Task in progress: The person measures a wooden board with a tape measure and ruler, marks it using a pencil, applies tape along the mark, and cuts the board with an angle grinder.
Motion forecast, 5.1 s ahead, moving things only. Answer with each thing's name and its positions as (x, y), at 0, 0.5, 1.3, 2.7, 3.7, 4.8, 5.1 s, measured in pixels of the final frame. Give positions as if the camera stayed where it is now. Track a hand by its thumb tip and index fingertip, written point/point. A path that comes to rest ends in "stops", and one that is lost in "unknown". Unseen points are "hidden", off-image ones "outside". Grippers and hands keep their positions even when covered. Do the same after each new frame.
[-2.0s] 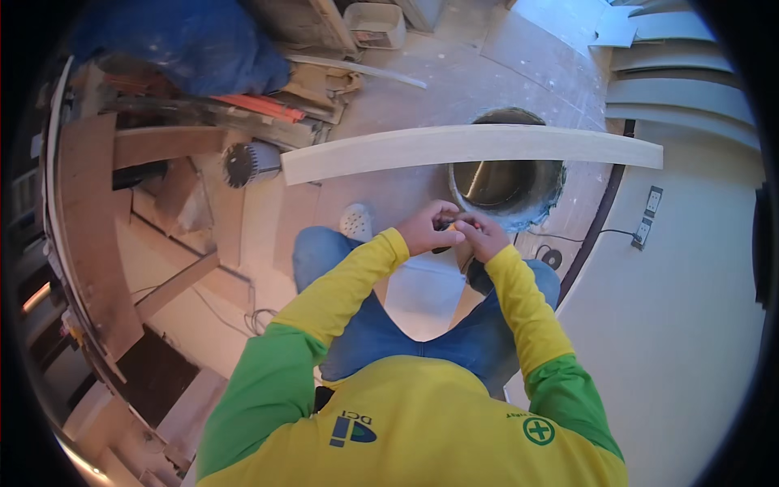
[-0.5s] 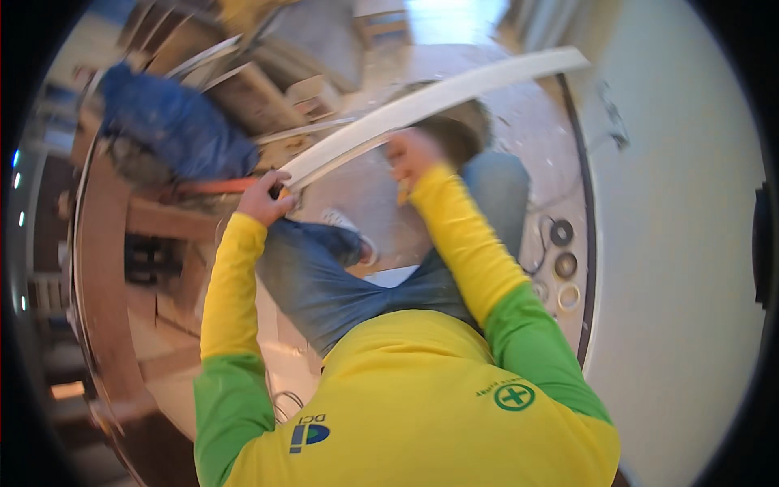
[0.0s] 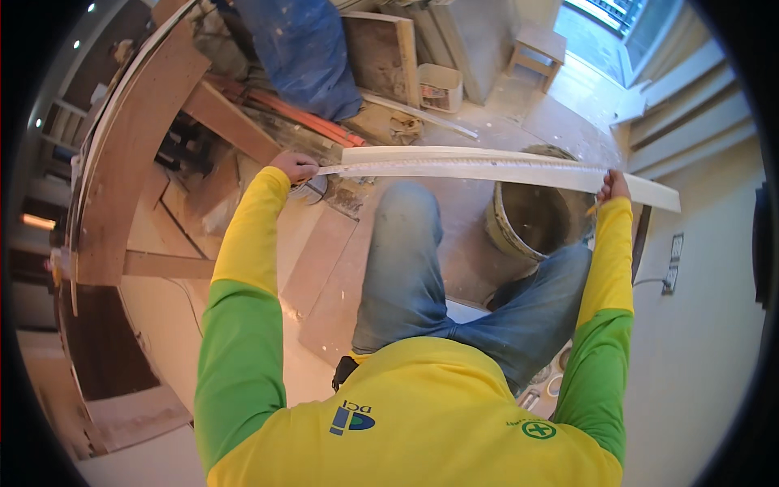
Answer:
black and yellow tape measure: (304, 174) (321, 175) (327, 173) stops
left hand: (315, 170)/(314, 168) (331, 174)/(330, 175) (337, 175)/(338, 174) stops
right hand: (609, 167)/(609, 173) (584, 183)/(584, 185) (578, 185)/(580, 190) (574, 183)/(577, 187) (543, 178)/(547, 189) stops

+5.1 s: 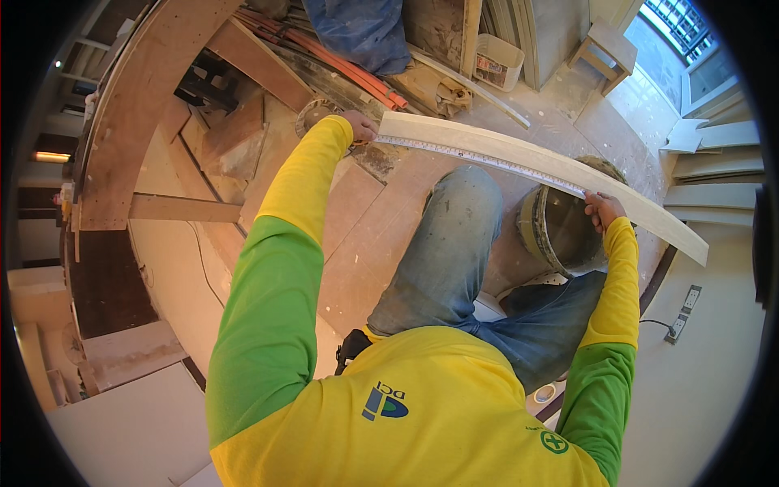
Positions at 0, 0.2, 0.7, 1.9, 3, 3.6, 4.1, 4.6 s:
right hand: (588, 192)/(588, 203) (588, 192)/(588, 203) (594, 190)/(595, 199) (589, 194)/(589, 205) (581, 192)/(583, 202) (572, 189)/(574, 200) stops

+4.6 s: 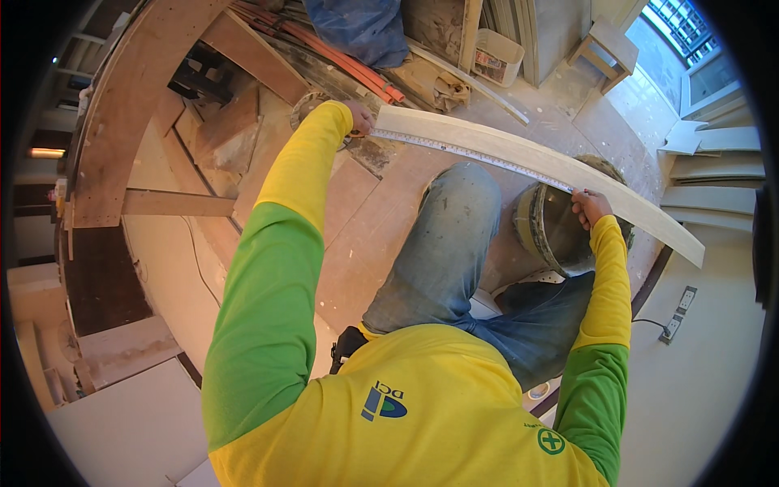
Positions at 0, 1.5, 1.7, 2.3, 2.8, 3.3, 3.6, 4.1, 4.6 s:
yellow pencil: hidden (616, 223) (612, 218) (609, 212) stops
right hand: (575, 190)/(575, 201) (630, 211)/(619, 213) (626, 207)/(615, 210) (620, 207)/(616, 210) (614, 207)/(611, 204) (613, 208)/(611, 205) stops

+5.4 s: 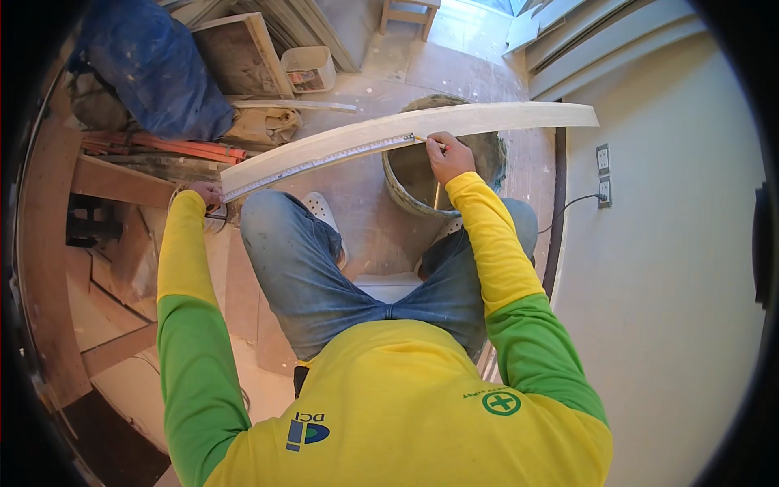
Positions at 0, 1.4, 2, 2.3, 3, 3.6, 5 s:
black and yellow tape measure: (213, 205) (213, 204) (216, 188) (212, 187) (186, 198) (204, 191) (219, 272)
yellow pencil: (431, 142) (440, 140) (465, 127) (457, 125) (420, 117) (423, 123) (474, 123)
left hand: (220, 200)/(219, 199) (220, 202)/(220, 199) (225, 183)/(226, 180) (221, 182)/(221, 180) (191, 194)/(192, 193) (214, 185)/(215, 183) (205, 252)/(214, 254)
right hand: (430, 140)/(431, 140) (447, 133)/(446, 134) (469, 123)/(467, 125) (462, 121)/(459, 123) (424, 115)/(421, 116) (422, 121)/(423, 121) (512, 116)/(486, 115)

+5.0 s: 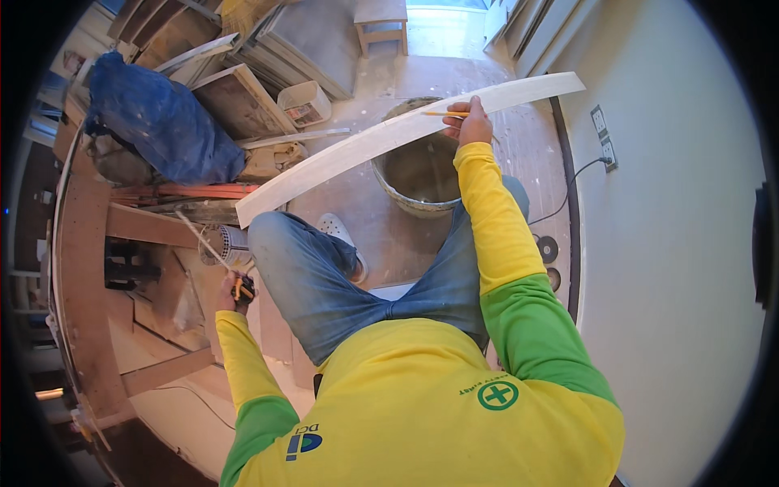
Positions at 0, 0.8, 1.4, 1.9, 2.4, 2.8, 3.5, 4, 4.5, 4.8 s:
black and yellow tape measure: (243, 290) (339, 222) (348, 219) (350, 203) hidden hidden hidden hidden hidden hidden
yellow pencil: (446, 114) (363, 204) (349, 185) (352, 181) (535, 172) hidden hidden hidden hidden hidden
long thin metal straightedge: hidden hidden hidden hidden hidden hidden (230, 232) (230, 232) (205, 233) (181, 217)
left hand: (229, 273)/(238, 275) (330, 194)/(340, 201) (325, 175)/(345, 174) (308, 146)/(327, 150) (328, 148)/(338, 142) (284, 175)/(289, 170) (265, 255)/(267, 254) (269, 245)/(267, 248) (259, 233)/(259, 242) (240, 236)/(241, 238)
right hand: (478, 98)/(456, 105) (356, 210)/(355, 206) (348, 212)/(351, 198) (348, 230)/(350, 194) (506, 190)/(513, 171) (540, 265)/(534, 270) (512, 277)/(520, 285) (498, 269)/(508, 277) (485, 272)/(496, 280) (491, 267)/(502, 275)

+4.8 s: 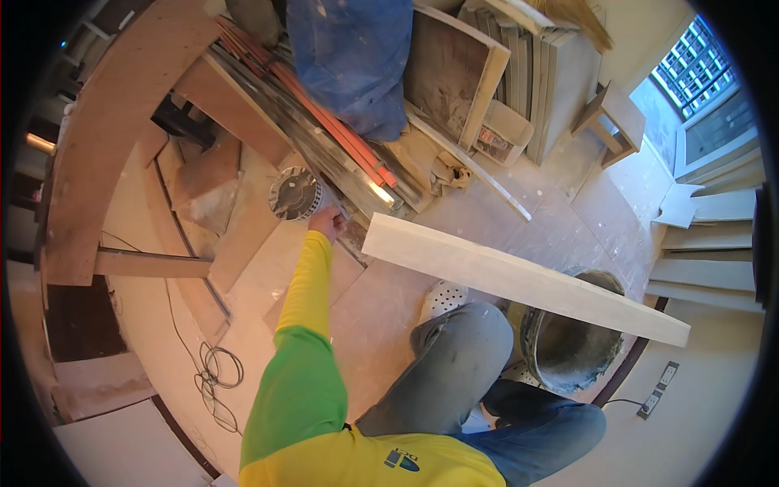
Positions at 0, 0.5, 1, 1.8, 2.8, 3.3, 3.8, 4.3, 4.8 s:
long thin metal straightedge: (286, 140) (274, 238) outside (610, 457) (629, 437) (631, 438) (587, 353) (595, 337) (605, 334)
left hand: (335, 209)/(335, 212) (367, 311)/(367, 302) (496, 478)/(508, 470) (602, 377)/(601, 371) (635, 313)/(631, 313) (640, 314)/(636, 311) (568, 296)/(567, 288) (561, 304)/(565, 270) unknown
right hand: (515, 410)/(515, 418) (597, 428)/(592, 431) (583, 464)/(588, 439) (557, 439)/(551, 430) (625, 444)/(610, 442) (626, 453)/(615, 439) (526, 391)/(532, 372) (532, 387)/(537, 370) (533, 383)/(537, 368)

